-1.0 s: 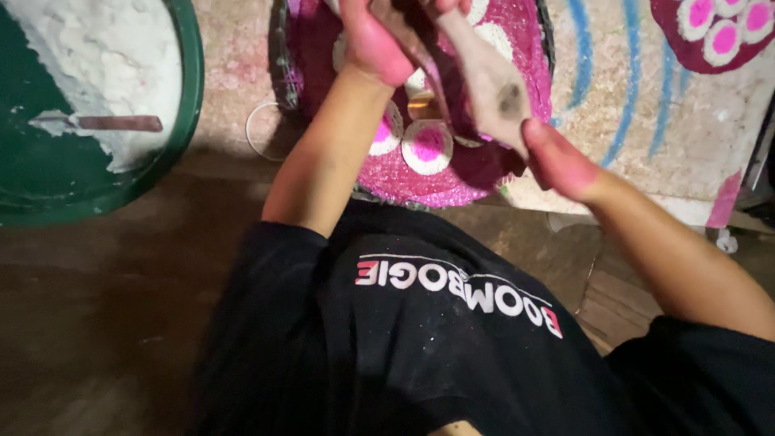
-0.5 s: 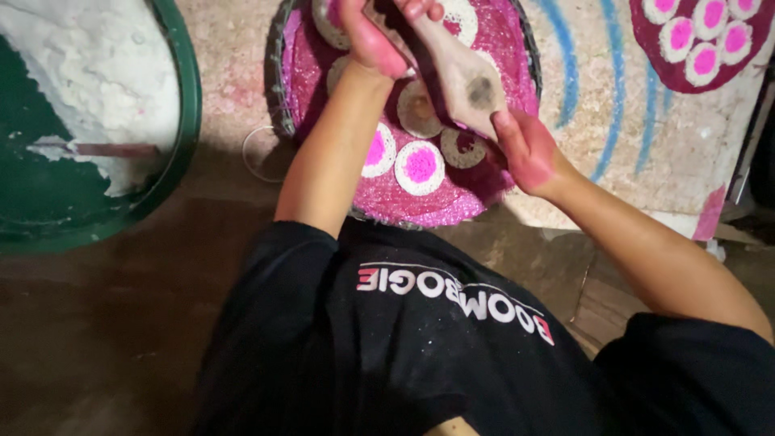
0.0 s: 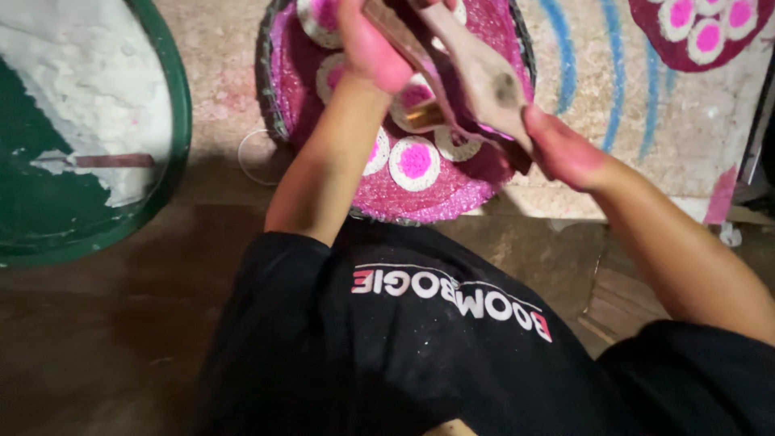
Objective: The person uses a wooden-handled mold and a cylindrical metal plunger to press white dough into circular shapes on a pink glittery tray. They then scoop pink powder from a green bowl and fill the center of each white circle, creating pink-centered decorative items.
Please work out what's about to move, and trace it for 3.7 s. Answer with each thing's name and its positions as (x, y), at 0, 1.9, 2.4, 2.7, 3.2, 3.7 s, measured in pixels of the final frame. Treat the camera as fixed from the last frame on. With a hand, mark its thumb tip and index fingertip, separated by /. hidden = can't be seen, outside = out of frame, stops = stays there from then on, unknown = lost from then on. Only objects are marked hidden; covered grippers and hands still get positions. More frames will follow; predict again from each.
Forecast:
wooden hand press with metal cylinder: (463, 80) (465, 47) (438, 29) (433, 14) outside outside
right hand: (531, 111)/(503, 156) (518, 70)/(504, 111) (489, 57)/(486, 82) (481, 40)/(478, 69) outside outside

